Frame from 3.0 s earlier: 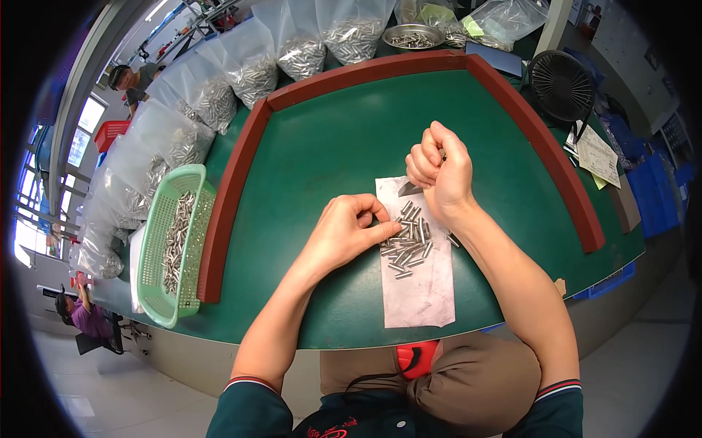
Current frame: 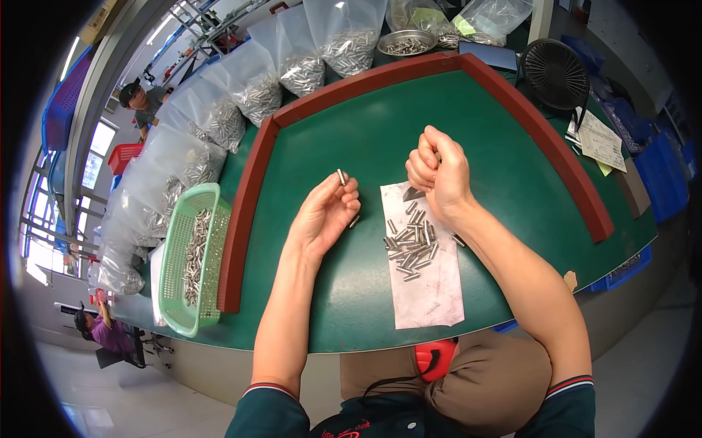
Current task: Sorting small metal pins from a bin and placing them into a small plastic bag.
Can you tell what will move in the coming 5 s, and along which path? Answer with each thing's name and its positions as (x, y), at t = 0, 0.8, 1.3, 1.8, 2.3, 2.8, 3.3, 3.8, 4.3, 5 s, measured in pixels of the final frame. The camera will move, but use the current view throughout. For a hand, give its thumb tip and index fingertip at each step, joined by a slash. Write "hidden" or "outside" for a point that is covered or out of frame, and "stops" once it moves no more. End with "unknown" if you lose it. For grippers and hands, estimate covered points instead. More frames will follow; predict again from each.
small metal pin: (341, 177) (331, 192) hidden hidden hidden hidden hidden hidden hidden hidden
small metal pin: hidden hidden hidden hidden (381, 196) (387, 195) (397, 204) stops
left hand: (331, 174)/(340, 180) (319, 179)/(326, 184) (391, 230)/(370, 234) (384, 220)/(373, 227) (371, 195)/(374, 194) (381, 197)/(384, 199) (388, 207)/(381, 207) stops

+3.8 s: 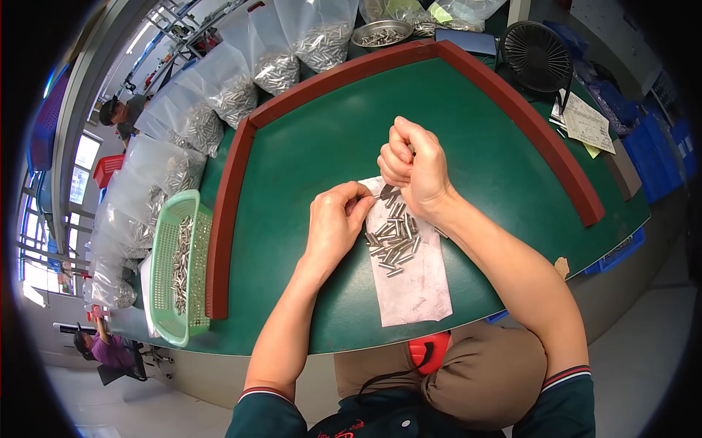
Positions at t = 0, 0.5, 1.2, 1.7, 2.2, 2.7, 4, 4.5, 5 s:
small metal pin: (376, 197) (377, 197) (378, 198) (344, 185) hidden hidden hidden hidden hidden
small metal pin: hidden hidden hidden hidden (374, 234) (373, 234) (373, 200) (373, 200) (339, 181)
left hand: (367, 202)/(361, 200) (367, 201)/(361, 200) (369, 202)/(362, 200) (336, 184)/(342, 183) (362, 224)/(358, 223) (358, 237)/(356, 234) (363, 205)/(357, 203) (364, 206)/(358, 204) (331, 180)/(332, 185)

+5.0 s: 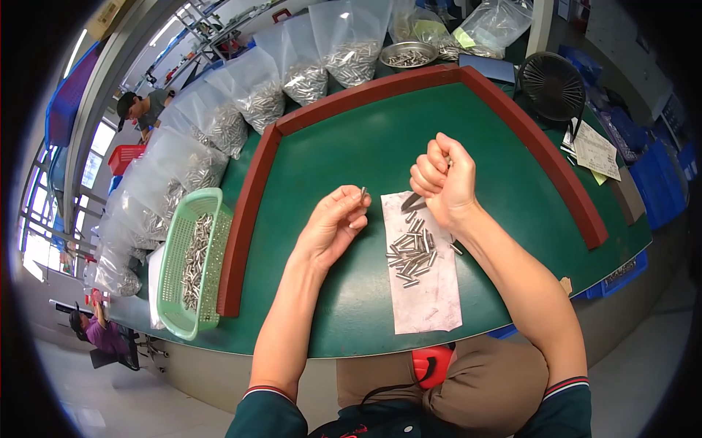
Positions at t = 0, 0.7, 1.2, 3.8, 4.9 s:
small metal pin: hidden hidden hidden (393, 240) (389, 214)
left hand: (355, 192)/(356, 196) (383, 222)/(377, 226) (386, 232)/(380, 231) (390, 252)/(375, 251) (379, 217)/(374, 214)

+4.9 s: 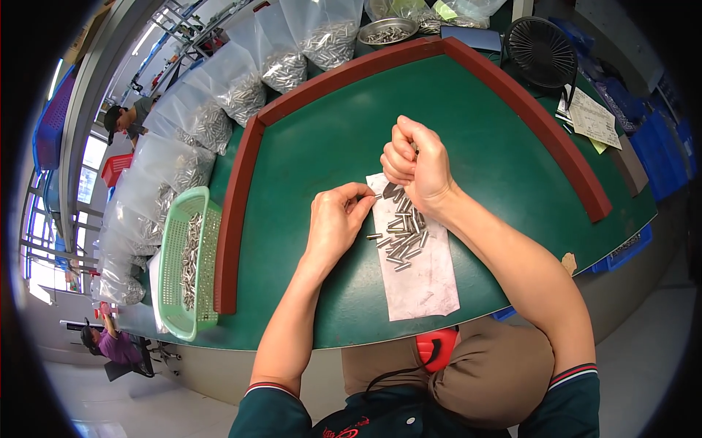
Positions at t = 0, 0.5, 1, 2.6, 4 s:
dark metal snips: hidden hidden (389, 192) hidden (400, 184)
small metal pin: (374, 237) (374, 237) (374, 237) (382, 229) (389, 193)
left hand: (368, 200)/(363, 197) (368, 200)/(364, 197) (368, 201)/(364, 198) (374, 233)/(366, 230) (380, 197)/(374, 196)

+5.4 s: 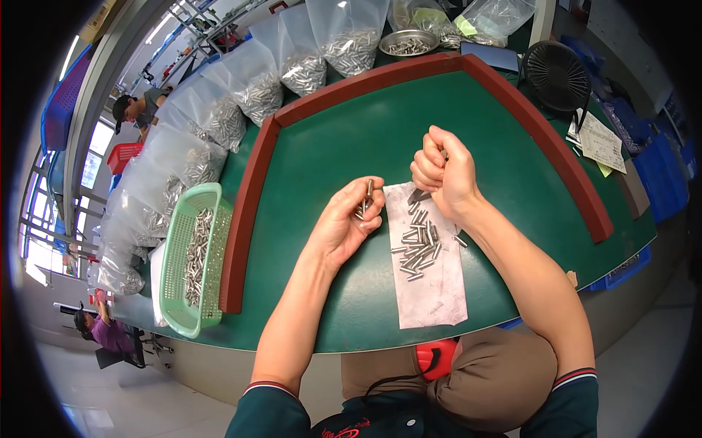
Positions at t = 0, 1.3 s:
small metal pin: (398, 250) (399, 208)
left hand: (361, 182)/(374, 187) (389, 210)/(384, 210)

